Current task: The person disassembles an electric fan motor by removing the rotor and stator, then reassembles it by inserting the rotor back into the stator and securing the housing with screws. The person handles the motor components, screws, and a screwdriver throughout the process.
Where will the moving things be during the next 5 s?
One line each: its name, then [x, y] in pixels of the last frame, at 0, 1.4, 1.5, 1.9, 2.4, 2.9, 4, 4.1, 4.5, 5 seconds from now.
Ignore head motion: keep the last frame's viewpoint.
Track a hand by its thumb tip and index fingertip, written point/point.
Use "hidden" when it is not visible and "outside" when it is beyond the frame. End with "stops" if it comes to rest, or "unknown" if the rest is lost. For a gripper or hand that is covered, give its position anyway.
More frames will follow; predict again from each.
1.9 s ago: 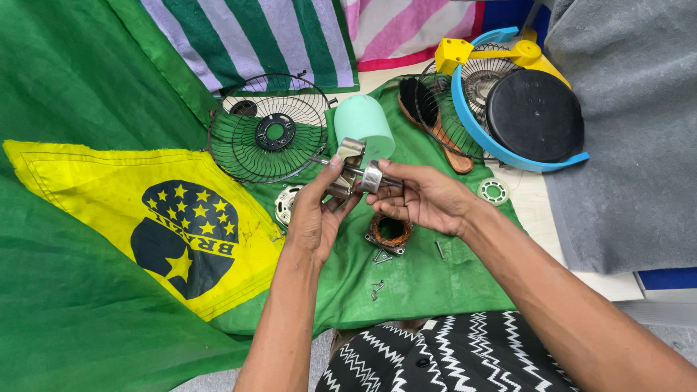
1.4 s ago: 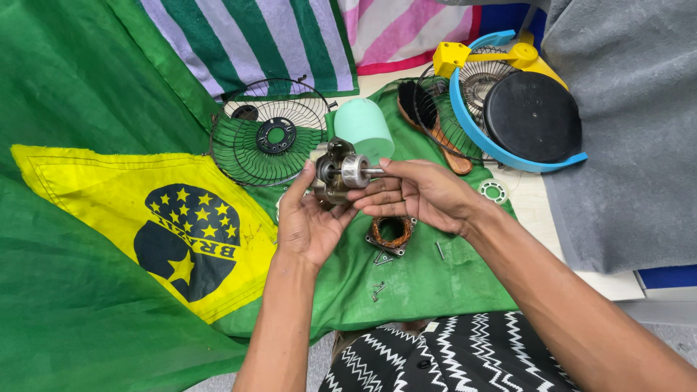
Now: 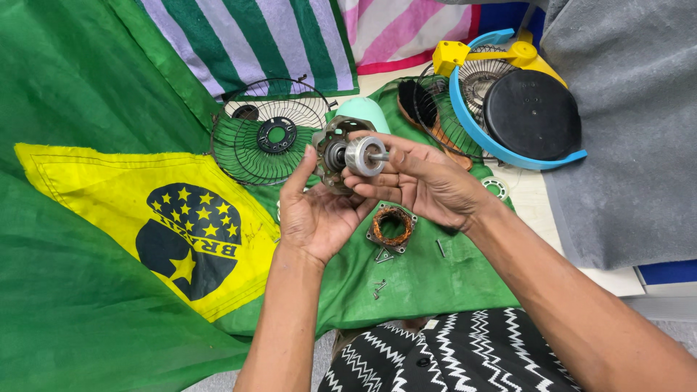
metal motor end housing: [339, 155] [350, 124] [351, 124] [355, 134] [344, 139] [357, 142] [307, 139] [297, 142] [305, 150] [336, 152]
rotor with steel shaft: [366, 156] [374, 136] [374, 135] [361, 140] [349, 145] [361, 147] [382, 148] [387, 145] [395, 137] [364, 165]
left hand: [304, 151]/[353, 159] [352, 131]/[347, 116] [354, 130]/[351, 113] [337, 135]/[352, 134] [319, 136]/[345, 130] [335, 144]/[351, 139] [280, 136]/[302, 130] [269, 138]/[293, 133] [279, 144]/[301, 139] [302, 144]/[329, 141]
right hand: [393, 153]/[354, 138] [389, 154]/[383, 125] [391, 149]/[385, 126] [383, 161]/[371, 138] [372, 169]/[362, 139] [368, 159]/[366, 141] [377, 167]/[383, 139] [382, 162]/[386, 134] [397, 140]/[382, 125] [359, 173]/[360, 162]

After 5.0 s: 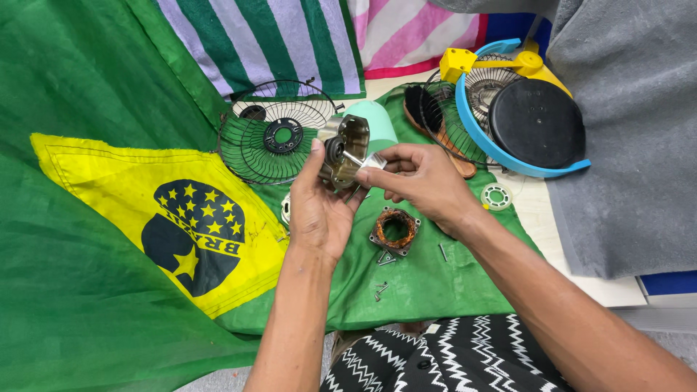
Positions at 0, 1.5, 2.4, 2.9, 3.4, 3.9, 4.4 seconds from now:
metal motor end housing: [345, 154] [345, 166] [317, 185] [349, 188] [357, 180] [360, 173] [362, 167]
rotor with steel shaft: [371, 168] [350, 166] [316, 185] [350, 189] [357, 181] [361, 174] [362, 169]
left hand: [312, 145]/[338, 143] [319, 153]/[347, 149] [308, 186]/[330, 184] [340, 186]/[363, 191] [354, 190]/[339, 160] [359, 184]/[342, 152] [358, 180]/[342, 145]
right hand: [367, 175]/[368, 164] [372, 178]/[361, 157] [393, 184]/[388, 180] [365, 186]/[357, 180] [376, 185]/[365, 164] [378, 180]/[369, 153] [382, 177]/[374, 148]

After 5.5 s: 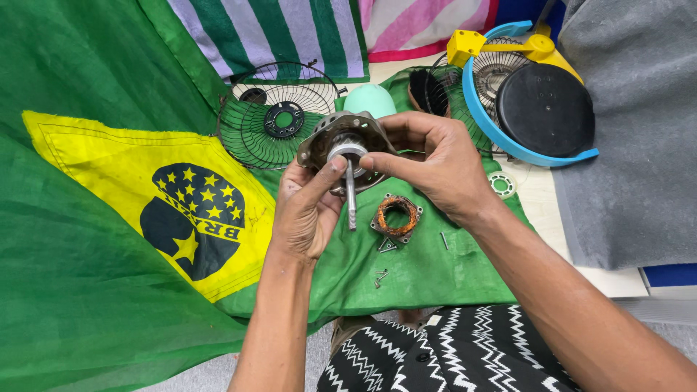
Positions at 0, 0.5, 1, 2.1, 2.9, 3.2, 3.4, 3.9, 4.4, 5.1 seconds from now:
metal motor end housing: [346, 150] [352, 146] [392, 123] [365, 173] [368, 163] [326, 176] [317, 181] [311, 192] [324, 191] [347, 191]
rotor with steel shaft: [347, 155] [355, 148] [402, 129] [365, 173] [369, 162] [325, 176] [317, 180] [311, 192] [324, 191] [346, 190]
stator with copper windings: [396, 218] [396, 218] [396, 218] [396, 218] [396, 218] [396, 218] [396, 218] [387, 207] [380, 169] [369, 151]
left hand: [340, 162]/[334, 136] [345, 151]/[342, 127] [403, 163]/[393, 117] [346, 163]/[355, 166] [351, 163]/[361, 159] [311, 178]/[315, 173] [303, 185]/[308, 181] [296, 197]/[302, 197] [308, 195]/[313, 191] [331, 192]/[342, 190]
right hand: [368, 163]/[366, 131] [378, 156]/[370, 129] [422, 138]/[404, 129] [384, 152]/[378, 173] [390, 139]/[382, 155] [406, 165]/[398, 164] [395, 215]/[401, 184] [393, 232]/[402, 183] [386, 193]/[391, 151] [387, 190]/[385, 116]

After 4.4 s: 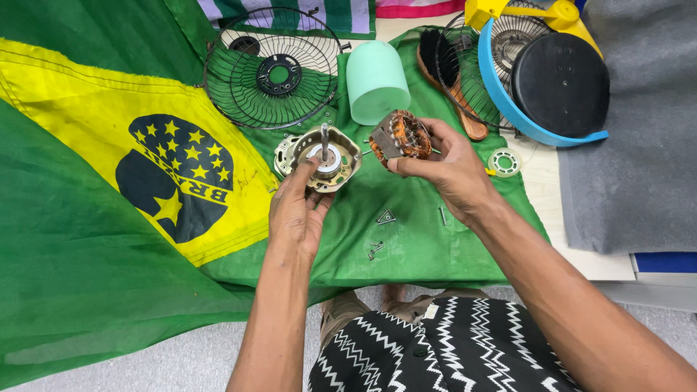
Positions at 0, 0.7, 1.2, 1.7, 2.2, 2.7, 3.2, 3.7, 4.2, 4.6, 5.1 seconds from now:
metal motor end housing: [326, 160] [351, 163] [364, 175] [364, 169] [359, 155] [360, 143] [363, 136] [359, 137] [353, 142] [357, 146] [359, 148]
rotor with steel shaft: [326, 160] [350, 162] [366, 173] [374, 155] [373, 151] [381, 136] [386, 129] [377, 133] [370, 139] [368, 147] [367, 148]
stator with copper windings: [401, 139] [403, 115] [380, 129] [363, 152] [362, 151] [367, 140] [374, 133] [369, 134] [361, 144] [362, 151] [364, 152]
left hand: [309, 163]/[313, 160] [334, 162]/[344, 161] [348, 166]/[356, 162] [327, 161]/[354, 158] [325, 149]/[351, 142] [330, 137]/[361, 135] [331, 132]/[359, 125] [324, 135]/[352, 127] [317, 140]/[348, 134] [325, 142]/[353, 138] [323, 147]/[347, 138]
right hand: [396, 168]/[403, 122] [402, 164]/[406, 81] [394, 177]/[388, 87] [382, 192]/[374, 113] [381, 193]/[377, 111] [390, 182]/[389, 101] [392, 179]/[391, 92] [387, 177]/[387, 89] [379, 186]/[376, 96] [378, 190]/[372, 104] [379, 193]/[367, 108]

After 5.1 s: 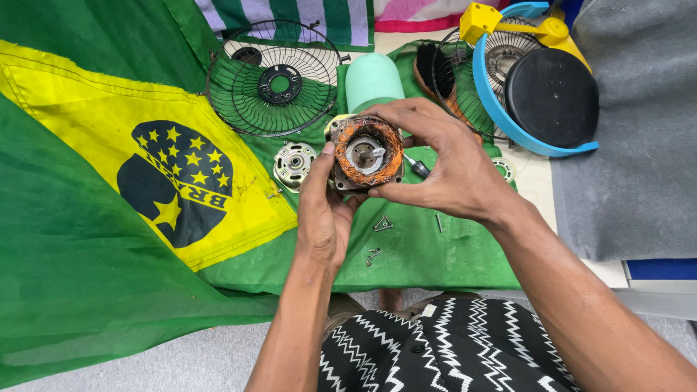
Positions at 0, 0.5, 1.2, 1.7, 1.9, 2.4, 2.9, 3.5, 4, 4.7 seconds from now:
metal motor end housing: [357, 154] [358, 152] [347, 154] [359, 154] [355, 157] [341, 159] [229, 160] [230, 152] [277, 149] [289, 132]
rotor with steel shaft: [365, 154] [358, 155] [346, 154] [359, 154] [356, 157] [342, 158] [229, 158] [231, 150] [278, 140] [302, 112]
stator with copper windings: [366, 152] [359, 153] [346, 153] [360, 152] [358, 155] [343, 157] [230, 156] [231, 147] [278, 146] [287, 144]
slotted metal motor end cap: [295, 164] [295, 164] [295, 164] [295, 164] [295, 164] [295, 164] [295, 164] [322, 146] [274, 98] [277, 111]
left hand: [322, 152]/[346, 143] [314, 150]/[344, 137] [302, 152]/[328, 137] [319, 145]/[346, 136] [330, 148]/[347, 143] [315, 147]/[340, 151] [193, 152]/[226, 150] [191, 142]/[228, 141] [243, 127]/[275, 128] [260, 122]/[286, 123]
right hand: [376, 196]/[366, 114] [374, 194]/[389, 86] [390, 184]/[372, 116] [397, 170]/[380, 121] [395, 172]/[379, 125] [368, 158]/[361, 130] [278, 165]/[301, 139] [298, 164]/[334, 123] [256, 144]/[266, 39] [266, 150]/[265, 58]

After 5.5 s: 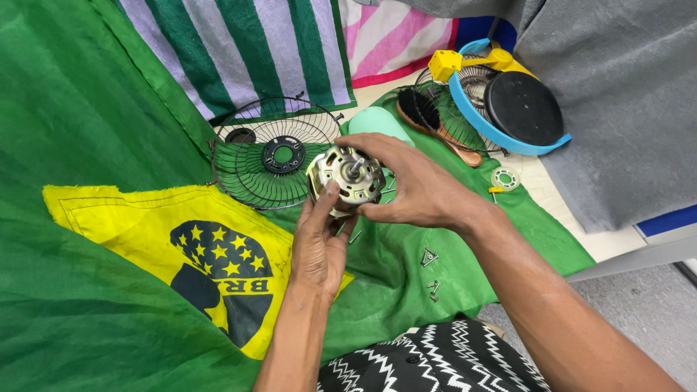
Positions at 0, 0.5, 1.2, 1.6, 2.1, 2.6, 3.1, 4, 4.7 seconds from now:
metal motor end housing: [335, 185] [337, 182] [344, 182] [347, 181] [351, 181] [354, 182] [355, 174] [362, 167] [363, 168]
rotor with steel shaft: [351, 172] [354, 177] [360, 177] [363, 174] [369, 172] [374, 174] [374, 161] [381, 148] [383, 151]
stator with copper windings: [337, 185] [339, 182] [346, 182] [350, 181] [354, 180] [356, 181] [359, 173] hidden hidden
slotted metal motor end cap: [347, 177] [350, 178] [356, 178] [358, 176] [365, 176] [368, 177] [369, 166] [375, 156] [376, 158]
left hand: [329, 191]/[330, 175] [336, 195]/[325, 167] [339, 196]/[336, 167] [304, 178]/[340, 164] [317, 183]/[342, 166] [330, 190]/[340, 172] [334, 181]/[345, 165] [329, 169]/[349, 159] [330, 171]/[351, 164]
right hand: [367, 214]/[339, 138] [358, 227]/[345, 133] [364, 220]/[352, 136] [374, 219]/[355, 131] [379, 219]/[361, 130] [379, 218]/[367, 134] [368, 211]/[374, 125] [378, 204]/[374, 111] [377, 208]/[374, 114]

